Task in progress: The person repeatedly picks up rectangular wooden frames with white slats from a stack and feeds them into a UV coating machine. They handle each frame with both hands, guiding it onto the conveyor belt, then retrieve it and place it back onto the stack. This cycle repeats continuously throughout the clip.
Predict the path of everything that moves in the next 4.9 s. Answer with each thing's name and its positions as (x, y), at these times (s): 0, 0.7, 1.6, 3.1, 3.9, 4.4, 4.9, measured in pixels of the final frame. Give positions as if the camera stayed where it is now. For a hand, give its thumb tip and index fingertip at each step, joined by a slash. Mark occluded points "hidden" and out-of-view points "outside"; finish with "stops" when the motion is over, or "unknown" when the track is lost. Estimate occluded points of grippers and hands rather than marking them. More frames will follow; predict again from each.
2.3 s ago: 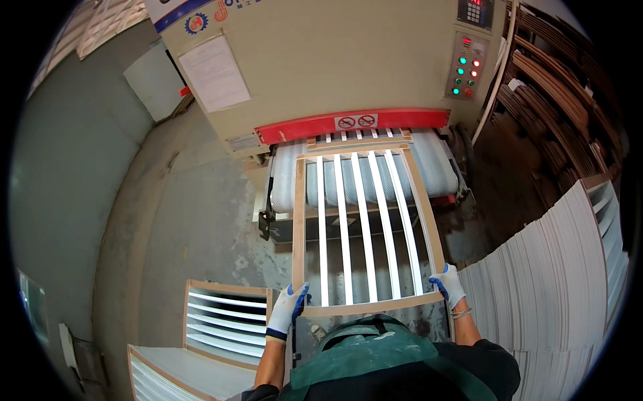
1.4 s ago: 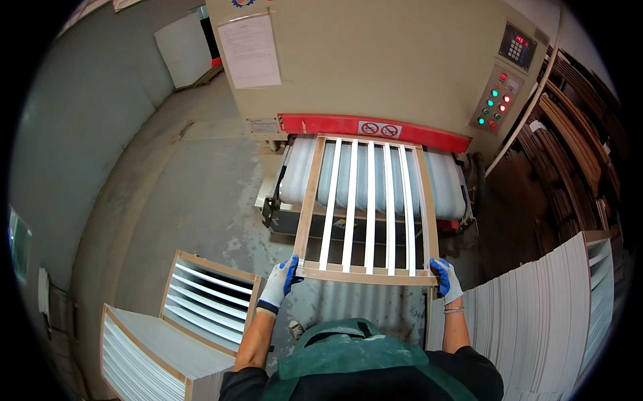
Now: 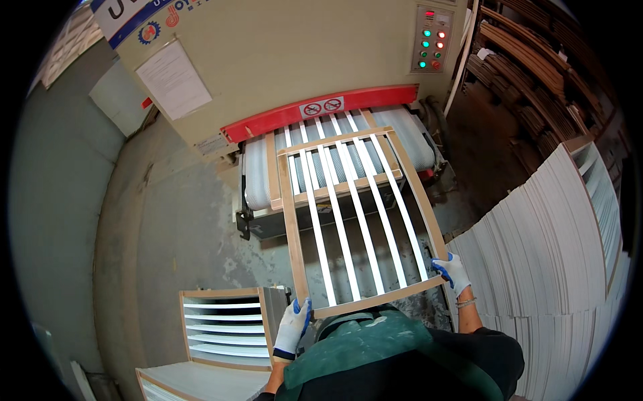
wooden frame with white slats: (356, 219) (377, 212) (385, 195) (347, 170) (247, 209) stops
wooden frame with white slats: hidden hidden hidden hidden hidden (223, 335) (195, 329)
wooden frame with white slats: (225, 327) (225, 327) (225, 327) (225, 327) (210, 328) (200, 334) (157, 350)
left hand: (305, 306)/(305, 302) (314, 308)/(313, 308) (314, 303)/(312, 304) (297, 313)/(306, 314) (296, 370)/(294, 369) (281, 373)/(278, 372) (231, 388)/(235, 389)
right hand: (434, 259)/(435, 259) (436, 264)/(437, 264) (434, 260)/(437, 260) (429, 195)/(428, 182) (266, 297)/(264, 287) (256, 297)/(255, 288) (248, 351)/(250, 335)

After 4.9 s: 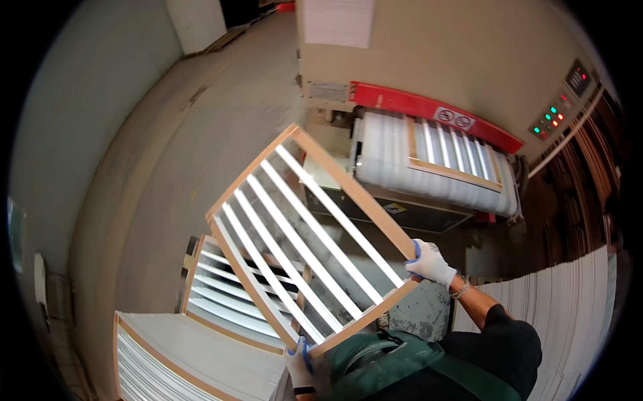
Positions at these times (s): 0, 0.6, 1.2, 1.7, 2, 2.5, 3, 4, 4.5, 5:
wooden frame with white slats: (306, 246) (385, 391) (375, 352) (322, 362) (303, 364) (327, 249) stops
wooden frame with white slats: (306, 241) (392, 357) (380, 319) (333, 334) (316, 337) (305, 336) (320, 351) (343, 329) (350, 309) (357, 304)
left hand: (303, 340)/(304, 342) (292, 378)/(291, 375) (280, 354)/(284, 340) (252, 362)/(262, 365) (235, 363)/(247, 356) (233, 370)/(235, 361) (241, 387)/(244, 378) (253, 393)/(256, 385) (259, 383)/(260, 376) (262, 386)/(263, 386)
right hand: (408, 265)/(410, 251) (443, 384)/(451, 377) (441, 360)/(445, 360) (418, 366)/(422, 366) (410, 375)/(409, 365) (396, 376)/(405, 366) (407, 395)/(411, 388) (426, 381)/(431, 376) (428, 372)/(434, 365) (432, 367)/(438, 359)

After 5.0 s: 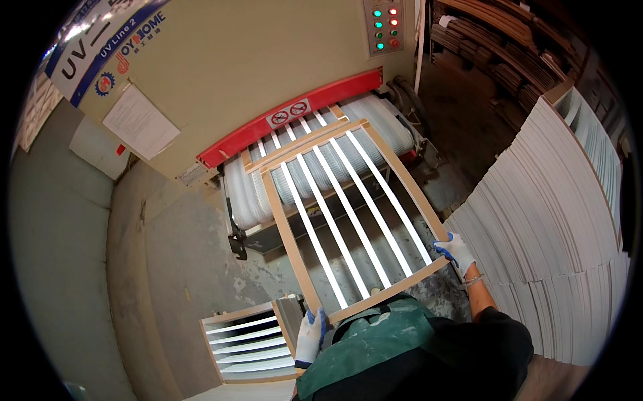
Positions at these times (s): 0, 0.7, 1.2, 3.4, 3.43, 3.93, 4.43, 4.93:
wooden frame with white slats: (347, 218) (341, 195) (341, 174) (310, 131) (310, 131) (310, 131) (310, 131) hidden
wooden frame with white slats: hidden hidden hidden (167, 318) (168, 313) (302, 235) (347, 186) (330, 172)
wooden frame with white slats: (249, 343) (249, 343) (249, 343) (242, 293) (244, 287) (331, 226) (340, 206) (331, 188)
left hand: (322, 312)/(324, 318) (311, 291)/(309, 283) (308, 295)/(317, 296) (305, 370)/(295, 369) (299, 371)/(292, 368) (291, 338)/(299, 340) (299, 305)/(304, 311) (294, 278)/(307, 281)
right hand: (435, 244)/(439, 240) (426, 219)/(430, 194) (417, 193)/(418, 172) (305, 262)/(302, 248) (317, 262)/(315, 247) (430, 258)/(432, 249) (429, 233)/(433, 231) (415, 206)/(421, 208)

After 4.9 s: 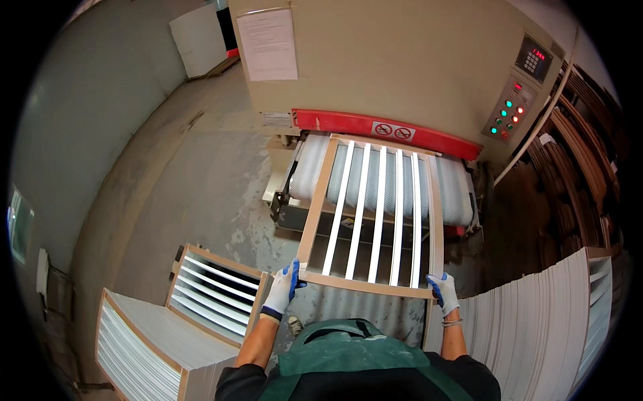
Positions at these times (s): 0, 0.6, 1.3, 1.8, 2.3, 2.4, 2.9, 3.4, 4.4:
wooden frame with white slats: (376, 214) (436, 163) (436, 163) (436, 163) (436, 163) (436, 163) (436, 163) (436, 163) hidden
wooden frame with white slats: (376, 214) (379, 208) (386, 234) (386, 244) (386, 245) (386, 244) (386, 242) (389, 241) (398, 210)
left hand: (296, 263)/(305, 272) (305, 257)/(307, 252) (312, 286)/(307, 287) (309, 291)/(306, 301) (311, 297)/(307, 303) (311, 297)/(308, 304) (314, 297)/(309, 304) (316, 292)/(312, 301) (319, 272)/(323, 276)
right hand: (430, 275)/(432, 280) (433, 264)/(434, 263) (431, 301)/(442, 296) (430, 312)/(440, 309) (430, 314)/(440, 312) (430, 314)/(440, 312) (432, 312)/(444, 310) (434, 307)/(448, 301) (441, 264)/(452, 249)

